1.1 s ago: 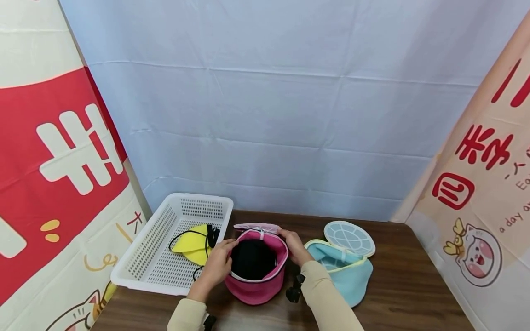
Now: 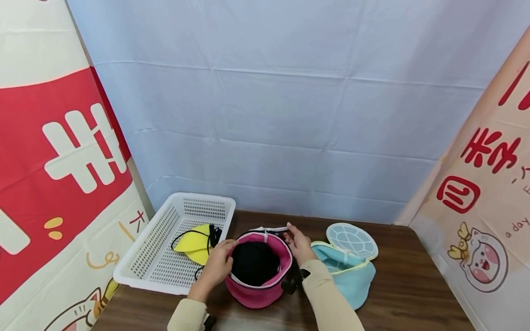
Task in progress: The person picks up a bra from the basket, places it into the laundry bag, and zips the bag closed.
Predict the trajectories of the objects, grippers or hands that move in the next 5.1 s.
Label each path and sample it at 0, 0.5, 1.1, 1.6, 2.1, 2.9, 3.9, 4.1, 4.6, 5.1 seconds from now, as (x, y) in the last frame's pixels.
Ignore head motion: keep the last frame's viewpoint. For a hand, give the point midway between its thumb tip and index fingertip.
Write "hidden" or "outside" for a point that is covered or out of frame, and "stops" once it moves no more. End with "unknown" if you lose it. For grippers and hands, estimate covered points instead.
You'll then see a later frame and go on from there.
right hand: (295, 225) (293, 228) (295, 225) (296, 223) (294, 225) (294, 228) (290, 235) (292, 236) (291, 236) (288, 239)

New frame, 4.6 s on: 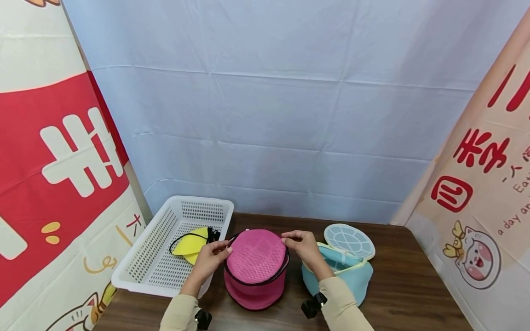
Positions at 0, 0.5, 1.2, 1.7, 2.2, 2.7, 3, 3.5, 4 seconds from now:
left hand: (237, 245) (236, 246) (240, 246) (240, 245) (240, 246) (241, 243) (244, 239) (253, 232) (261, 231)

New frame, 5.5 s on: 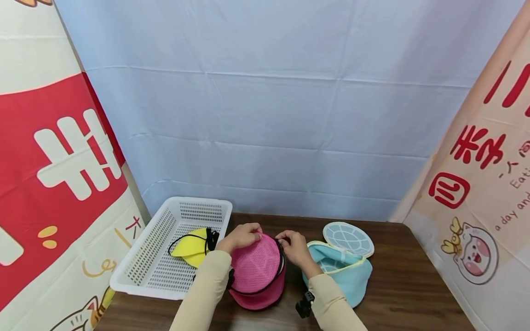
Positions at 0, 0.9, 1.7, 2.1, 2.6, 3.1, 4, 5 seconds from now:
left hand: (267, 236) (257, 231) (238, 226) (244, 230) (265, 227) (276, 232) (270, 233) (249, 230)
right hand: (285, 239) (289, 240) (297, 243) (295, 241) (292, 238) (291, 237) (290, 238) (293, 243)

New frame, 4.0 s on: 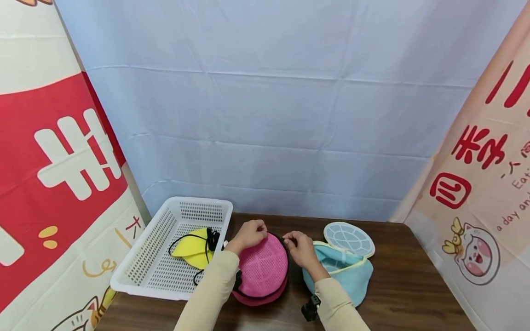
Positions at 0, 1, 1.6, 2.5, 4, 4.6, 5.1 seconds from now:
left hand: (271, 234) (250, 230) (245, 232) (264, 224) (269, 233) (255, 230) (247, 231)
right hand: (290, 238) (294, 243) (296, 244) (292, 243) (290, 246) (293, 248) (294, 250)

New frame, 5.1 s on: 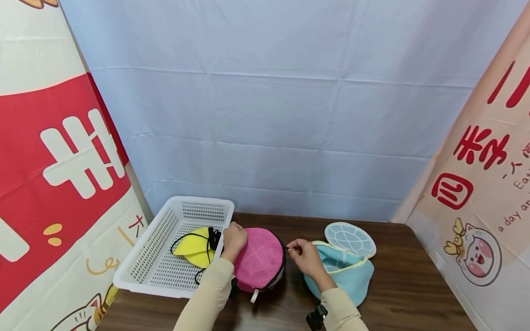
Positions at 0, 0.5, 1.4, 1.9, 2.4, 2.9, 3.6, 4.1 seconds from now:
left hand: (248, 230) (249, 230) (274, 228) (277, 233) (275, 234) (272, 233) (259, 230) (262, 230)

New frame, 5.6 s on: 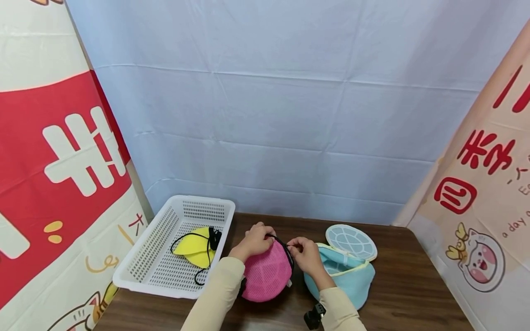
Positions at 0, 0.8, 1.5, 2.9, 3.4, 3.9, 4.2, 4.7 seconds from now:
left hand: (281, 239) (273, 235) (263, 228) (261, 227) (258, 233) (257, 239) (248, 239) (234, 235)
right hand: (295, 246) (298, 250) (299, 249) (301, 246) (299, 250) (301, 253) (310, 253) (323, 251)

